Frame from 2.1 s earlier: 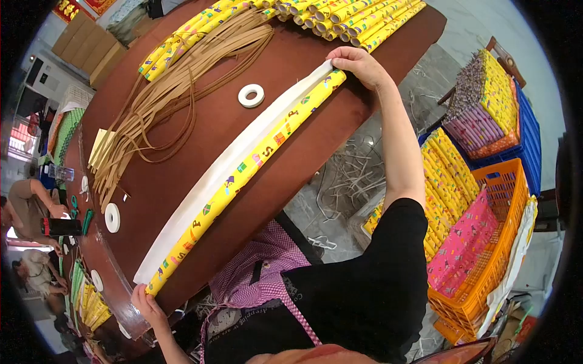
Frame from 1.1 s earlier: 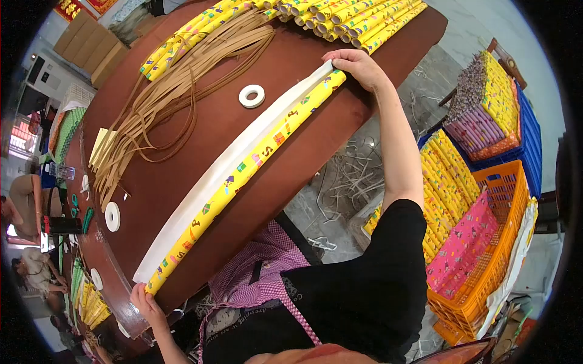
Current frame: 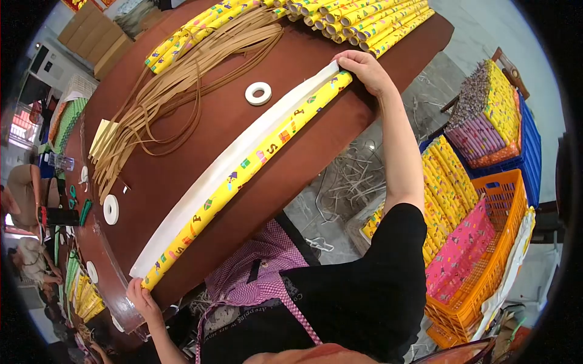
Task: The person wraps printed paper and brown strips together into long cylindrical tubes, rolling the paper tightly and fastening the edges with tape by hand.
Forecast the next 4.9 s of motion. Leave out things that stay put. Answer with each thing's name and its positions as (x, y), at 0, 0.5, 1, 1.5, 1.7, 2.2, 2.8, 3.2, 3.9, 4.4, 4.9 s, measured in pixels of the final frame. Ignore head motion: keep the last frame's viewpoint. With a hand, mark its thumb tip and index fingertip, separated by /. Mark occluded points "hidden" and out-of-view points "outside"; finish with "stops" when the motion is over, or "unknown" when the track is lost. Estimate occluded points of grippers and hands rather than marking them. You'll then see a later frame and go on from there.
yellow printed paper tube with white flap: (233, 177) (214, 202) (173, 246) (159, 254) (165, 246) (167, 245) (191, 218) (198, 218) (157, 256) (153, 269) (158, 261)
small white tape roll: hidden hidden hidden hidden (300, 91) (300, 91) (300, 91) (313, 88) (134, 217) (103, 265) (98, 265)
left hand: (144, 288)/(139, 280) (146, 288)/(139, 280) (151, 290)/(139, 282) (140, 292)/(127, 285) (142, 291)/(128, 281) (157, 276)/(146, 265) (152, 271)/(147, 263) (155, 272)/(148, 265) (161, 276)/(149, 268) (158, 275)/(150, 271) (164, 268)/(157, 266)
right hand: (337, 61)/(331, 61) (374, 45)/(363, 42) (231, 194)/(211, 175) (217, 213)/(197, 202) (211, 223)/(194, 211) (208, 230)/(190, 215) (258, 133)/(258, 128) (300, 89)/(321, 83) (136, 224)/(129, 224) (98, 267)/(101, 267) (95, 269)/(95, 264)

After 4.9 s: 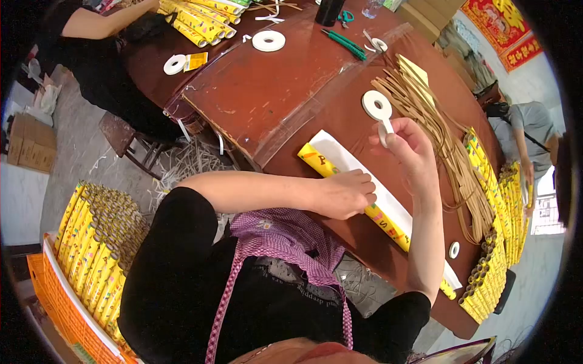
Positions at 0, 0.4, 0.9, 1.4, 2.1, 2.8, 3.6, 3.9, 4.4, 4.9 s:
yellow printed paper tube with white flap: (387, 221) (383, 218) (382, 212) (384, 211) (382, 209) (385, 207) (414, 236) (410, 239) (410, 233) (409, 231)
small white tape roll: (383, 134) (368, 151) (364, 150) (384, 145) (369, 151) (354, 161) (386, 139) (457, 182) (465, 245) (465, 247)
left hand: (360, 210)/(363, 203) (368, 213)/(372, 206) (345, 197)/(350, 187) (325, 168)/(329, 153) (326, 146)/(324, 143) (346, 151)/(341, 148) (329, 183)/(338, 178) stops
right hand: (388, 135)/(385, 129) (372, 152)/(369, 137) (370, 153)/(367, 140) (394, 142)/(383, 132) (380, 147)/(371, 140) (355, 163)/(354, 167) (383, 149)/(386, 146) (449, 185)/(453, 186) (475, 227)/(478, 225) (424, 95)/(424, 91)

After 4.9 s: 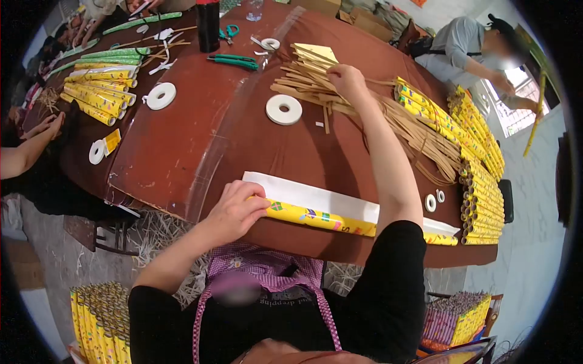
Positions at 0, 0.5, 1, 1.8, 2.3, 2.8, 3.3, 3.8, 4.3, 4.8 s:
yellow printed paper tube with white flap: (360, 224) (339, 217) (348, 221) (345, 220) (347, 222) (366, 226) (359, 228) (324, 219) (328, 218) (322, 219)
long brown strip: (383, 86) (357, 74) (310, 148) (344, 155) (350, 146) (542, 137) (488, 258) (375, 237) (380, 235) (379, 230)
left hand: (261, 214)/(265, 206) (263, 215)/(267, 205) (263, 215)/(266, 206) (262, 214)/(266, 205) (263, 213)/(266, 206) (263, 213)/(267, 206) (263, 211)/(267, 206) (269, 218)/(266, 203) (265, 211)/(267, 195) (265, 213)/(266, 193)
right hand: (329, 74)/(328, 70) (300, 57)/(301, 58) (284, 95)/(281, 98) (283, 168)/(278, 162) (334, 126)/(336, 124) unknown

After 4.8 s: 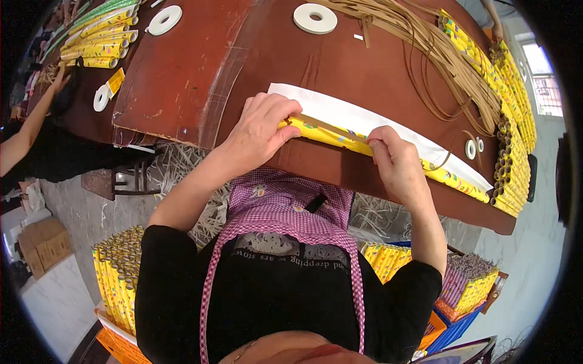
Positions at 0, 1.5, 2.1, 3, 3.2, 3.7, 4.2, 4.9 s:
yellow printed paper tube with white flap: (366, 144) (382, 152) (386, 149) stops
long brown strip: (431, 168) (436, 121) (400, 139) (386, 120) (386, 115) (383, 112) stops
left hand: (296, 133)/(298, 108) (295, 131)/(289, 116) (269, 120)/(259, 101) (263, 89)/(262, 83) stops
right hand: (375, 142)/(374, 139) (360, 102)/(356, 100) (319, 99)/(315, 95) (322, 101)/(316, 99) stops

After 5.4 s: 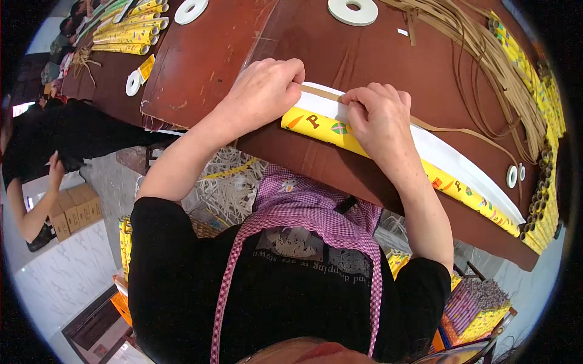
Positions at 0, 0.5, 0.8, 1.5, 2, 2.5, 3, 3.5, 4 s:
long brown strip: (424, 126) (424, 125) (425, 127) (438, 128) (471, 147) (446, 147) (439, 146) stops
left hand: (291, 83)/(292, 82) (276, 71)/(280, 64) (319, 119)/(326, 105) (321, 124)/(330, 99) (321, 126)/(328, 99) (317, 126)/(329, 98) (315, 124)/(327, 96) (332, 131)/(335, 104) (380, 146)/(383, 122)
right hand: (356, 104)/(351, 102) (356, 104)/(352, 102) (356, 104)/(350, 102) (356, 105)/(351, 104) (425, 134)/(419, 128) (451, 151)/(445, 145) (446, 147)/(442, 147) stops

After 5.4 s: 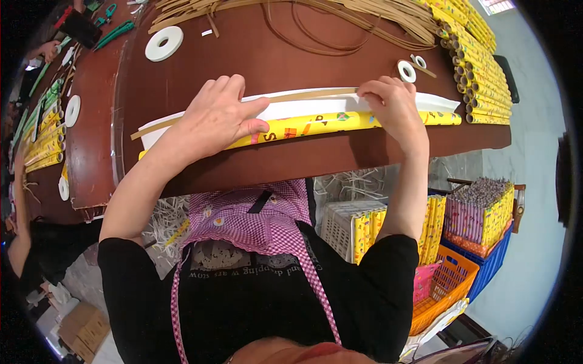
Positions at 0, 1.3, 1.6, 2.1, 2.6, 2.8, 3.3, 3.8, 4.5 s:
yellow printed paper tube with white flap: (305, 123) (310, 123) (310, 123) (315, 122) (331, 121) stops
long brown strip: (305, 95) (312, 94) (313, 95) (317, 95) (370, 93) (381, 93) (383, 94) (382, 93) (378, 93)
left hand: (263, 129)/(260, 105) (262, 128)/(264, 100) (263, 129)/(263, 100) (284, 121)/(283, 99) (365, 115)/(358, 97) (377, 117)/(370, 98) (374, 115)/(369, 97) stops
right hand: (370, 95)/(364, 93) (397, 94)/(392, 93) (394, 94)/(390, 94) (394, 93)/(391, 93) (394, 93)/(390, 94) (395, 93)/(391, 93) (403, 93)/(400, 90) (433, 96)/(432, 92) (425, 97)/(425, 95)

